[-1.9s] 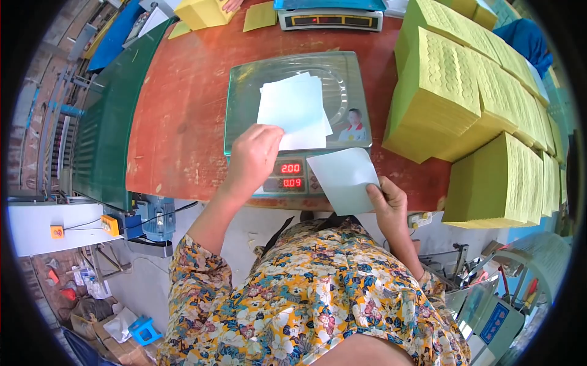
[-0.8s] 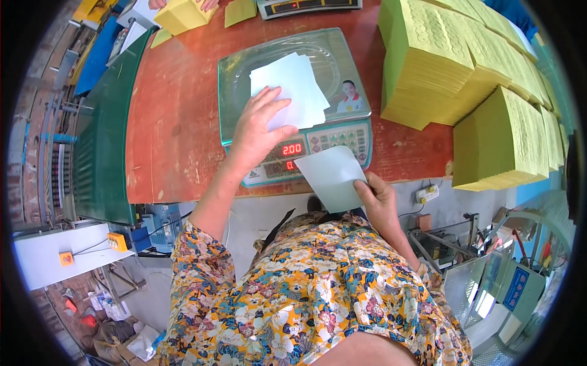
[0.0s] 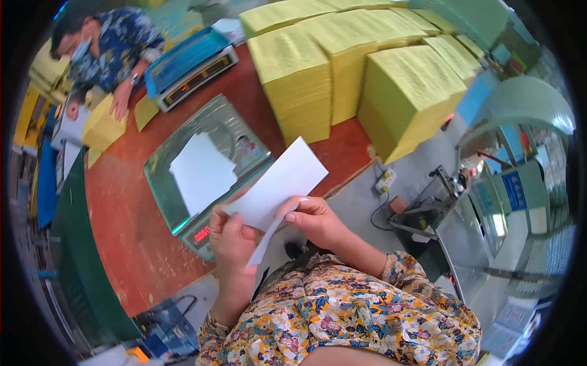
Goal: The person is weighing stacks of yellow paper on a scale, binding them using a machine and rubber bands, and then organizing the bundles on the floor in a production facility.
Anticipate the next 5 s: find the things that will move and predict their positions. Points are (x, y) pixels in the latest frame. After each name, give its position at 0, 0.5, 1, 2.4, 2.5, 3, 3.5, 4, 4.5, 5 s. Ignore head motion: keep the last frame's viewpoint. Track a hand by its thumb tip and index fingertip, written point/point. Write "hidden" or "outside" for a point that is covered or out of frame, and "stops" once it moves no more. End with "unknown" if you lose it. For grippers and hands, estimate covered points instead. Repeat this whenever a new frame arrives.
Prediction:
white paper sheet: (268, 238) (358, 208) (383, 190) (397, 164) (395, 163) (392, 150) (430, 205) (476, 267) (476, 270) (466, 267)
white paper sheet: (278, 183) (333, 147) (384, 76) (388, 89) (391, 92) (379, 115) (334, 175) (382, 211) (405, 229) (433, 241)
stack of yellow paper: (404, 101) (404, 101) (404, 101) (395, 118) (397, 119) (384, 139) (401, 186) (461, 248) (454, 252) (462, 254)
left hand: (234, 219)/(229, 205) (313, 143)/(314, 132) (371, 64)/(347, 36) (398, 66)/(386, 57) (399, 69)/(389, 60) (385, 98)/(381, 77) (347, 149)/(347, 131) (427, 218)/(429, 212) (417, 214)/(416, 214) (440, 235)/(443, 223)
right hand: (288, 218)/(277, 217) (379, 195)/(377, 189) (400, 186)/(398, 188) (406, 165)/(396, 157) (405, 165)/(395, 156) (386, 172)/(374, 166) (428, 204)/(418, 195) (476, 267)/(471, 261) (476, 270)/(471, 264) (467, 271)/(469, 261)

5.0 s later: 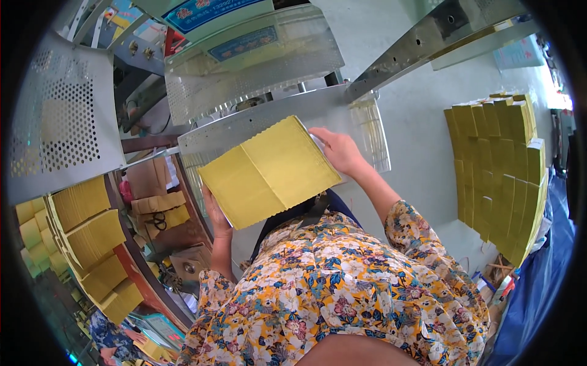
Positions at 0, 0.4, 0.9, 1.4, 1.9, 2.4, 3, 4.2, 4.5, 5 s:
white paper sheet: (226, 218) hidden hidden hidden hidden hidden (248, 121) hidden hidden hidden
stack of yellow paper: (269, 172) (269, 172) (268, 173) (270, 169) (275, 127) (302, 104) (295, 106) (310, 101) (300, 101) (309, 99)
left hand: (226, 197)/(218, 181) (208, 200)/(220, 184) (210, 199)/(217, 184) (225, 194)/(227, 178) (268, 171)/(263, 161) (280, 142)/(273, 131) (286, 147)/(257, 115) (286, 147)/(276, 131) (275, 153)/(264, 125) (274, 145)/(259, 116)
right hand: (325, 143)/(312, 130) (322, 143)/(313, 135) (320, 142)/(311, 138) (320, 141)/(310, 136) (337, 117)/(333, 109) (394, 117)/(394, 109) (299, 104)/(292, 60) (276, 111)/(271, 66) (341, 119)/(333, 83) (356, 127)/(356, 106)

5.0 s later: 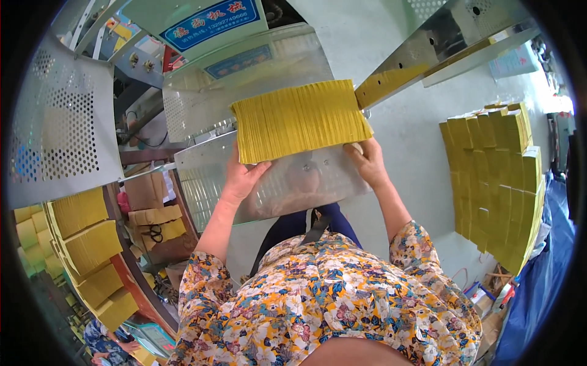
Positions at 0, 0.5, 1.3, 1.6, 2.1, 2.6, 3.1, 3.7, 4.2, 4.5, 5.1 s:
white paper sheet: hidden (234, 186) hidden hidden hidden hidden hidden hidden hidden (218, 156) hidden
stack of yellow paper: (301, 120) (288, 151) (287, 154) (289, 149) (280, 110) (277, 111) (278, 102) (259, 109) (270, 145) (270, 155) (263, 158)
left hand: (267, 164)/(253, 136) (227, 156)/(241, 156) (230, 168)/(237, 155) (235, 160)/(251, 147) (234, 117)/(239, 105) (238, 122)/(237, 106) (237, 111)/(243, 102) (219, 116)/(230, 107) (226, 160)/(231, 148) (229, 173)/(234, 166) (219, 177)/(218, 175)
right hand: (347, 147)/(347, 126) (336, 133)/(336, 127) (343, 131)/(334, 123) (344, 130)/(334, 115) (333, 97)/(324, 83) (332, 95)/(322, 84) (327, 92)/(321, 78) (300, 95)/(293, 84) (317, 134)/(312, 114) (323, 133)/(308, 127) (320, 143)/(314, 137)

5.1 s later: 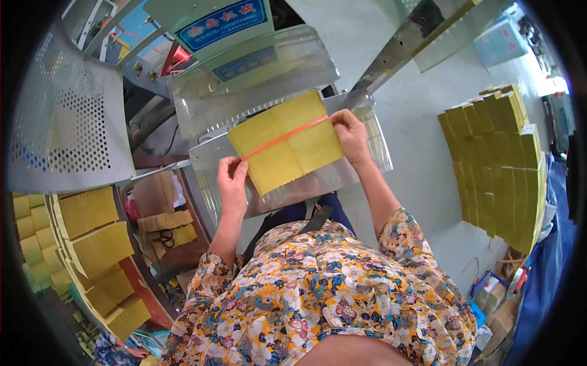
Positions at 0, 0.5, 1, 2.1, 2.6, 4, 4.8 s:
white paper sheet: hidden (271, 167) (397, 244) hidden hidden (554, 170) hidden
stack of yellow paper: (285, 142) (236, 203) (360, 251) (545, 143) (544, 150) (544, 158) hidden
left hand: (243, 162)/(241, 162) (190, 208)/(205, 198) (341, 209)/(358, 206) (548, 111)/(542, 112) (549, 130)/(545, 133) (540, 138)/(532, 130) (494, 143)/(489, 141)
right hand: (336, 125)/(330, 120) (281, 176)/(277, 170) (404, 249)/(399, 238) (547, 166)/(546, 159) (546, 165)/(544, 162) (550, 173)/(552, 169) (497, 122)/(492, 119)

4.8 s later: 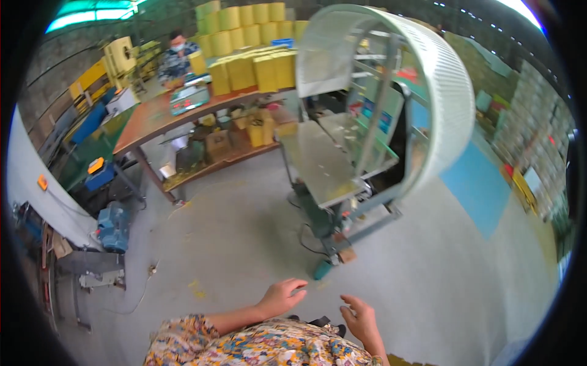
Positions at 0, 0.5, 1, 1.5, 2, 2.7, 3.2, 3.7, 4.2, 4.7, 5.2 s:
white paper sheet: hidden hidden hidden (186, 90) (186, 94) (181, 91) (182, 90) (185, 93) (184, 92) (185, 83) (209, 67)
white paper sheet: hidden hidden hidden hidden hidden hidden hidden hidden (185, 95) (188, 90) (233, 100)
left hand: (304, 293)/(306, 283) (218, 187)/(220, 188) (186, 142)/(186, 143) (186, 99)/(185, 92) (183, 99)/(183, 98) (178, 94)/(177, 95) (181, 96)/(184, 93) (184, 100)/(184, 96) (183, 97)/(183, 95) (183, 92)/(185, 88) (201, 72)/(203, 69)
right hand: (342, 309)/(344, 298) (229, 188)/(228, 184) (203, 141)/(202, 141) (197, 121)/(197, 122) (194, 100)/(193, 102) (181, 94)/(181, 94) (190, 97)/(191, 93) (193, 98)/(192, 94) (188, 94)/(188, 92) (189, 86)/(191, 87) (237, 99)/(239, 97)

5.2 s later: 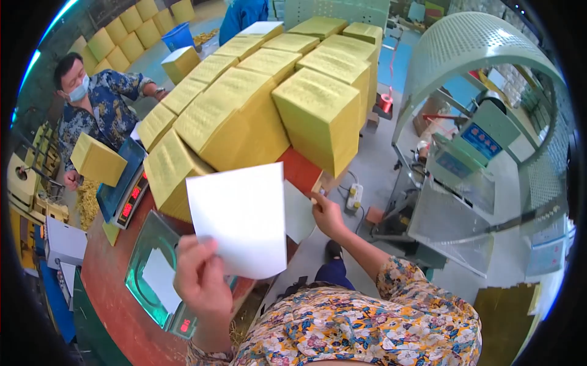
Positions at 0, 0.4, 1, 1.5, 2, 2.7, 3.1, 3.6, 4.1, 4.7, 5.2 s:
stack of yellow paper: (318, 119) (318, 119) (318, 119) (318, 119) (318, 119) (325, 145) (349, 175) (462, 227) (459, 233) (449, 237) (456, 240)
white paper sheet: (240, 220) (301, 100) (307, 97) (309, 99) (310, 98) (309, 126) (302, 184) hidden hidden hidden hidden
white paper sheet: (298, 211) (302, 211) (305, 217) (306, 220) (336, 207) (366, 178) (412, 212) (481, 267) (488, 261) (462, 260) hidden
left hand: (213, 261)/(210, 244) (280, 105)/(278, 102) (287, 108)/(285, 104) (291, 108)/(289, 105) (273, 81)/(269, 81) (304, 109)/(289, 97) (295, 162)/(290, 143) (425, 206)/(423, 193) (416, 228)/(420, 215) (421, 218)/(415, 210) (435, 224)/(429, 218)
right hand: (316, 207)/(311, 196) (323, 199)/(316, 195) (324, 204)/(316, 202) (323, 209)/(313, 205) (355, 195)/(351, 194) (364, 166)/(359, 173) (403, 194)/(394, 204) (483, 262)/(482, 262) (484, 254)/(481, 258) (463, 257)/(459, 252) (466, 259)/(466, 250)

